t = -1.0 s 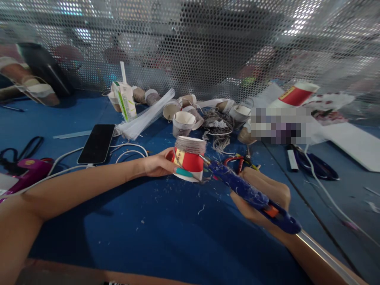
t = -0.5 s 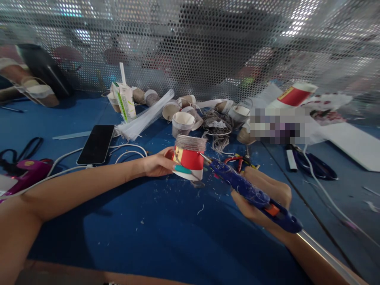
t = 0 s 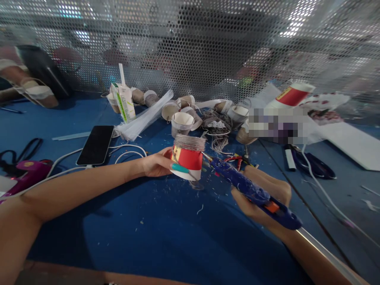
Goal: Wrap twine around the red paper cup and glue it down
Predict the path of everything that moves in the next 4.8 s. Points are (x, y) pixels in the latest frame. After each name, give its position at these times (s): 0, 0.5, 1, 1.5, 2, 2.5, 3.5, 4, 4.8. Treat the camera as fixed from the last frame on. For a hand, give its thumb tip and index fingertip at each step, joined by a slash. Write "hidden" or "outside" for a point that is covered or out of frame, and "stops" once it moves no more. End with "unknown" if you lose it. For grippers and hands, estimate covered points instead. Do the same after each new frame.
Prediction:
red paper cup wrapped with twine: (188, 158) (184, 152) (182, 150) (183, 146) (184, 149) (185, 149) (188, 153) stops
blue hot glue gun: (253, 192) (239, 163) (216, 171) (208, 176) stops
strand of brown twine: (195, 184) (191, 181) (189, 181) (189, 177) (187, 175) (190, 174) (194, 169) (202, 158) (198, 163)
left hand: (176, 168)/(193, 155) (183, 165)/(190, 151) (187, 164)/(191, 150) (191, 166)/(185, 144) (192, 172)/(184, 145) (191, 172)/(190, 148) (191, 177)/(191, 150) (192, 176)/(190, 147) (195, 177)/(188, 148)
right hand: (235, 179)/(249, 197) (233, 164)/(241, 171) (209, 183)/(214, 160) (230, 176)/(215, 169) (198, 181)/(192, 180) (218, 171)/(208, 184) (221, 175)/(216, 185) (244, 164)/(228, 172) (229, 168)/(219, 180)

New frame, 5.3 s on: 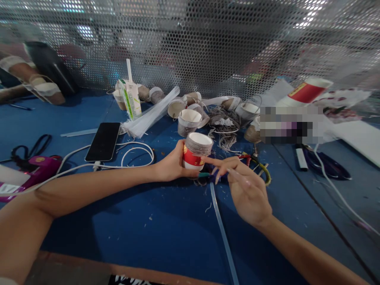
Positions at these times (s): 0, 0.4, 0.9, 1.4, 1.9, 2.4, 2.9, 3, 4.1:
red paper cup wrapped with twine: (197, 152) (197, 153) (195, 155) (195, 149) (196, 153) (198, 159) (199, 160) (199, 160) (196, 154)
strand of brown twine: (205, 162) (203, 165) (206, 164) (212, 155) (211, 160) (215, 158) (207, 167) (207, 167) (209, 165)
left hand: (203, 175)/(196, 145) (201, 177)/(197, 146) (199, 173)/(206, 158) (192, 163)/(204, 150) (194, 168)/(208, 154) (192, 172)/(211, 155) (199, 178)/(210, 161) (199, 178)/(210, 160) (204, 174)/(201, 153)
right hand: (235, 169)/(220, 178) (234, 170)/(220, 186) (239, 175)/(223, 190) (265, 161)/(238, 180) (249, 174)/(235, 197) (261, 157)/(246, 177) (242, 178)/(226, 191) (242, 179)/(226, 190) (249, 178)/(228, 189)

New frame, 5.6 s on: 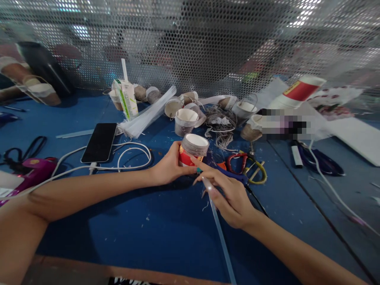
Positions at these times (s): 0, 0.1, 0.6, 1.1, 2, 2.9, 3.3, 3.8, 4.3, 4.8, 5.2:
red paper cup wrapped with twine: (193, 152) (193, 151) (193, 152) (196, 157) (195, 155) (193, 154) (195, 158) (195, 160) (195, 157) stops
strand of brown twine: (195, 161) (197, 162) (200, 160) (204, 162) (206, 156) (212, 153) (206, 161) (204, 165) (198, 164) (196, 161) (200, 159)
left hand: (200, 170)/(186, 149) (199, 168)/(187, 148) (198, 169)/(195, 148) (196, 173)/(200, 152) (192, 170)/(203, 155) (189, 164)/(201, 154) (189, 169)/(204, 158) (189, 171)/(205, 159) (195, 174)/(200, 156) (196, 173)/(199, 153) (192, 170)/(201, 150)
right hand: (206, 184)/(196, 182) (216, 177)/(197, 171) (223, 171)/(211, 186) (240, 167)/(224, 186) (244, 175)/(220, 189) (253, 156)/(241, 167) (237, 171)/(229, 187) (243, 172)/(231, 188) (225, 185)/(210, 192) (215, 183)/(207, 188) (223, 179)/(210, 187)

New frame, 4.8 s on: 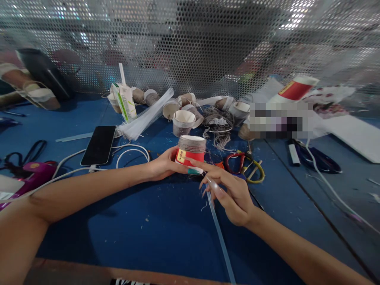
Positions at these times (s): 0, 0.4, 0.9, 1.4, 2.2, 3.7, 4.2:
red paper cup wrapped with twine: (191, 155) (193, 155) (191, 154) (184, 142) (186, 150) stops
blue hot glue gun: (214, 173) (214, 173) (214, 173) (216, 173) hidden (235, 180) (236, 180)
strand of brown twine: (193, 162) (197, 160) (202, 160) (196, 150) (196, 156) (191, 155) (191, 154)
left hand: (193, 173)/(197, 154) (189, 170)/(198, 150) (190, 170)/(199, 153) (190, 157)/(190, 143) (192, 166)/(196, 151) (199, 170)/(196, 150) (199, 170)/(197, 150)
right hand: (212, 182)/(204, 187) (219, 178)/(207, 187) (241, 171)/(228, 178) (223, 179)/(220, 169) unknown

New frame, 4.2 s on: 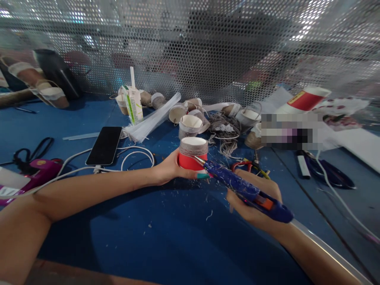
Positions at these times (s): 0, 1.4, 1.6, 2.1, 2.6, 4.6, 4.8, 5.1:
blue hot glue gun: (246, 191) (251, 189) (252, 188) (254, 185) (254, 181) (227, 182) stops
strand of brown twine: (198, 161) (199, 163) (200, 165) (199, 166) (200, 168) (212, 161) (211, 162) (211, 164)
left hand: (206, 178)/(203, 157) (198, 177)/(200, 156) (197, 177)/(200, 155) (193, 175)/(200, 153) (191, 175)/(199, 155) (196, 162)/(200, 152) (197, 161)/(202, 156) (196, 165)/(203, 157)
right hand: (230, 185)/(242, 198) (234, 185)/(247, 198) (235, 184)/(247, 196) (237, 182)/(254, 196) (236, 180)/(248, 194) unknown

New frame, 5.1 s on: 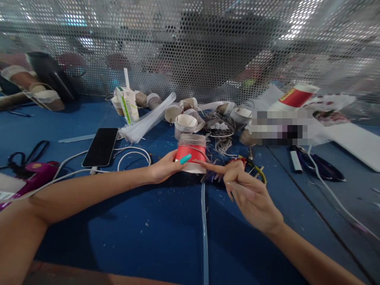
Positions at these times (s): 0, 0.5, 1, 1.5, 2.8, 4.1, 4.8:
red paper cup wrapped with twine: (192, 154) (192, 155) (193, 158) (194, 159) (191, 155) (194, 161) (191, 158)
strand of brown twine: (204, 162) (210, 159) (208, 161) (201, 163) (210, 158) (212, 165) (199, 167)
left hand: (190, 162)/(198, 155) (190, 163)/(196, 154) (197, 176)/(199, 154) (199, 181)/(195, 153) (190, 167)/(200, 155) (196, 180)/(202, 158) (201, 178)/(191, 153)
right hand: (233, 179)/(232, 197) (259, 158)/(249, 172) (248, 171)/(236, 187) (233, 187)/(221, 198) (256, 167)/(246, 187) (253, 170)/(242, 188) (230, 185)/(217, 194)

